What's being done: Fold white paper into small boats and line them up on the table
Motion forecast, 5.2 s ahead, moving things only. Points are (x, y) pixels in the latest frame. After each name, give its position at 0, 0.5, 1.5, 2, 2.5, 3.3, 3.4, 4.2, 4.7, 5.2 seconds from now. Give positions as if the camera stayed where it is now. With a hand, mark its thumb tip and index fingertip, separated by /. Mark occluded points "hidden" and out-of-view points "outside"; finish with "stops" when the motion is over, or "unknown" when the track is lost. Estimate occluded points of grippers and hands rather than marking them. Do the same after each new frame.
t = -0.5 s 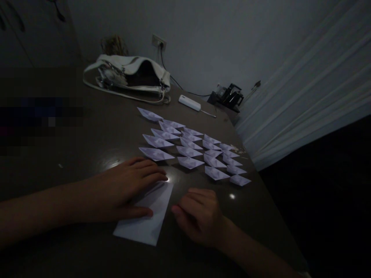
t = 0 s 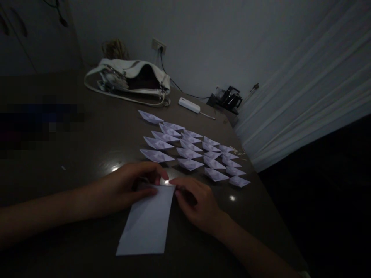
white sheet of paper: (148, 219) (156, 201) (157, 215) (155, 228) (155, 228) (156, 219) (155, 215) (148, 202) stops
right hand: (178, 194)/(171, 186) (176, 207)/(169, 205) (166, 207)/(173, 200) (167, 206)/(169, 207) (166, 206)/(169, 208) (166, 199)/(170, 201) (166, 199)/(169, 198) (157, 219)/(150, 210) stops

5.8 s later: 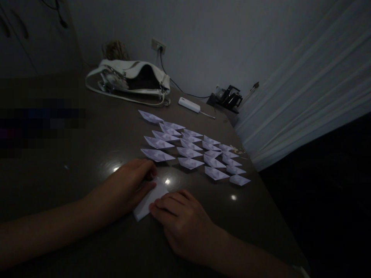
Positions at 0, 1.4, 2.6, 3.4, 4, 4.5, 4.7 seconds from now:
left hand: (154, 181)/(155, 181) (155, 190)/(159, 188) (153, 187)/(158, 187) (153, 186)/(158, 186) (153, 186)/(157, 187) (152, 189)/(156, 188) (151, 188)/(155, 189)
right hand: (160, 219)/(149, 211) (153, 209)/(154, 213) (170, 187)/(170, 190) (168, 188)/(171, 193) (165, 193)/(167, 199) (154, 213)/(159, 216) (152, 215)/(158, 219)

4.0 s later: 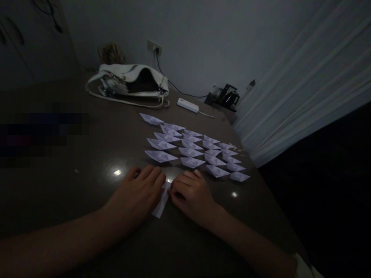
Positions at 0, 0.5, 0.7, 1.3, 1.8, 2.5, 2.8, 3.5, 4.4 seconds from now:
right hand: (170, 191)/(173, 197) (161, 210)/(166, 213) (160, 211)/(165, 215) (173, 186)/(175, 191) (175, 183)/(177, 186) (168, 192)/(171, 197) (157, 219)/(162, 221) (175, 182)/(177, 186) (165, 200)/(170, 204)

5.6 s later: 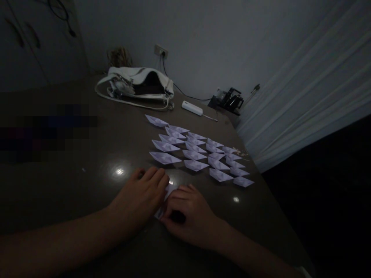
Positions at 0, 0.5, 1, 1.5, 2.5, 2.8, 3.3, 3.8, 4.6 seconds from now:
white sheet of paper: (165, 202) (166, 199) (165, 202) (165, 202) (172, 206) stops
left hand: (160, 190)/(163, 189) (159, 190)/(163, 190) (162, 187)/(165, 187) (160, 188)/(167, 188) (168, 200)/(174, 206) stops
right hand: (162, 220)/(167, 220) (162, 221)/(166, 222) (179, 188)/(179, 191) (183, 182)/(184, 184) (180, 208)/(182, 208) (179, 208)/(181, 208) (180, 200)/(182, 202) (183, 188)/(185, 190) (178, 209)/(181, 211)

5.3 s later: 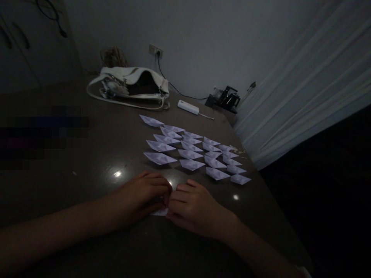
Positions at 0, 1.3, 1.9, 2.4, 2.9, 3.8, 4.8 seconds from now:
white sheet of paper: (165, 207) (162, 208) (162, 208) (165, 208) (164, 208) (165, 208) (167, 194)
left hand: (164, 203)/(169, 206) (164, 204)/(168, 208) (163, 204)/(169, 207) (162, 204)/(170, 208) (163, 204)/(169, 208) (163, 203)/(170, 209) (161, 195)/(170, 190)
right hand: (167, 215)/(171, 212) (167, 212)/(168, 212) (173, 214)/(171, 214) (175, 215)/(174, 216) (172, 215)/(171, 206) (179, 218)/(174, 213) (177, 194)/(178, 196)

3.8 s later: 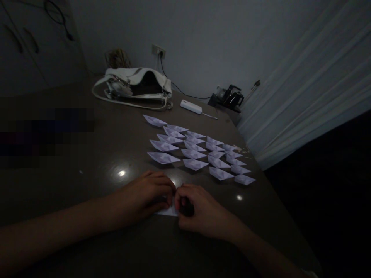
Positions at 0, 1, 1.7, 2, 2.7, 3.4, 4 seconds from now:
white sheet of paper: (169, 208) (170, 193) (170, 190) (171, 189) (166, 190) (167, 193) (163, 203)
left hand: (166, 203)/(173, 208) (164, 195)/(173, 190) (162, 194)/(171, 187) (161, 194)/(171, 188) (155, 172)/(168, 172) (162, 182)/(173, 176) (163, 199)/(179, 178)
right hand: (183, 218)/(177, 213) (180, 194)/(181, 195) (180, 190)/(182, 192) (165, 218)/(171, 216) (165, 220)/(171, 180) (174, 209)/(172, 176) (171, 215)/(173, 182)

